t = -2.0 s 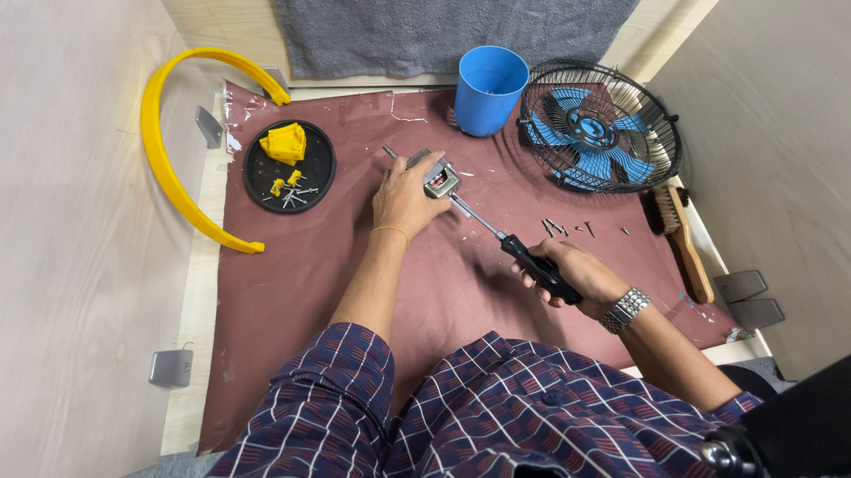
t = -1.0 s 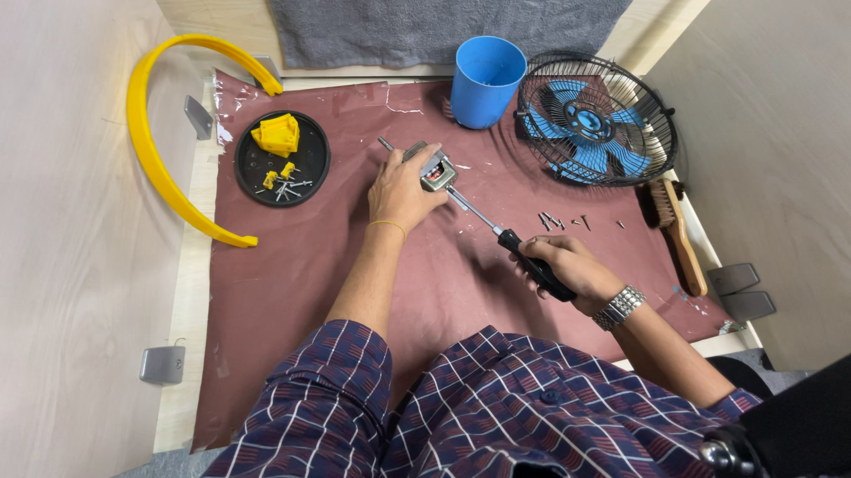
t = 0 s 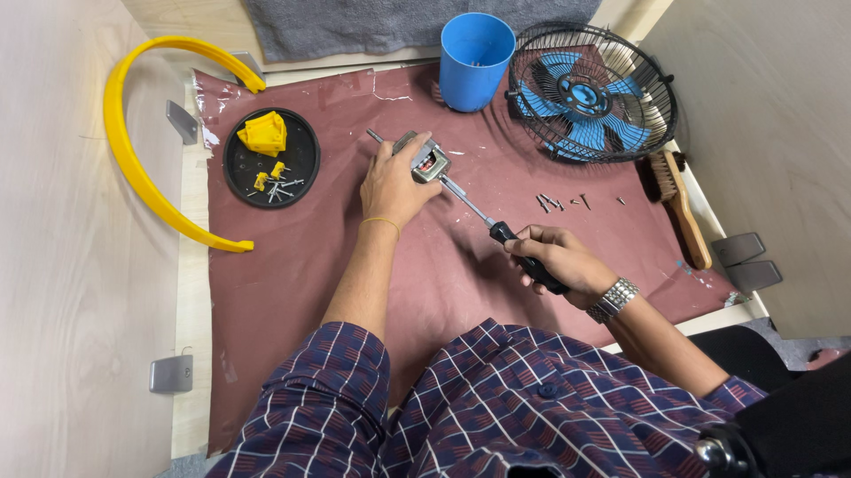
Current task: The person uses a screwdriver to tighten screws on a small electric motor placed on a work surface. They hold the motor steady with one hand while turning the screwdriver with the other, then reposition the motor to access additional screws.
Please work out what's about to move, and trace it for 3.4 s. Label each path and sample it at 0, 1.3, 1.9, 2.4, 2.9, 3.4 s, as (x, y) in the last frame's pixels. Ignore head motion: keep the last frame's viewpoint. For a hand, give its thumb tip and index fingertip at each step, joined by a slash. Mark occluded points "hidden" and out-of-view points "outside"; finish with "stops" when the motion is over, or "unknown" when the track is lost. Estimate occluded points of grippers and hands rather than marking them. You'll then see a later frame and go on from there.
right hand: (515, 243)/(510, 255) (522, 238)/(520, 250) (520, 240)/(515, 252) (519, 237)/(522, 242) (519, 234)/(518, 243) (520, 233)/(517, 250)

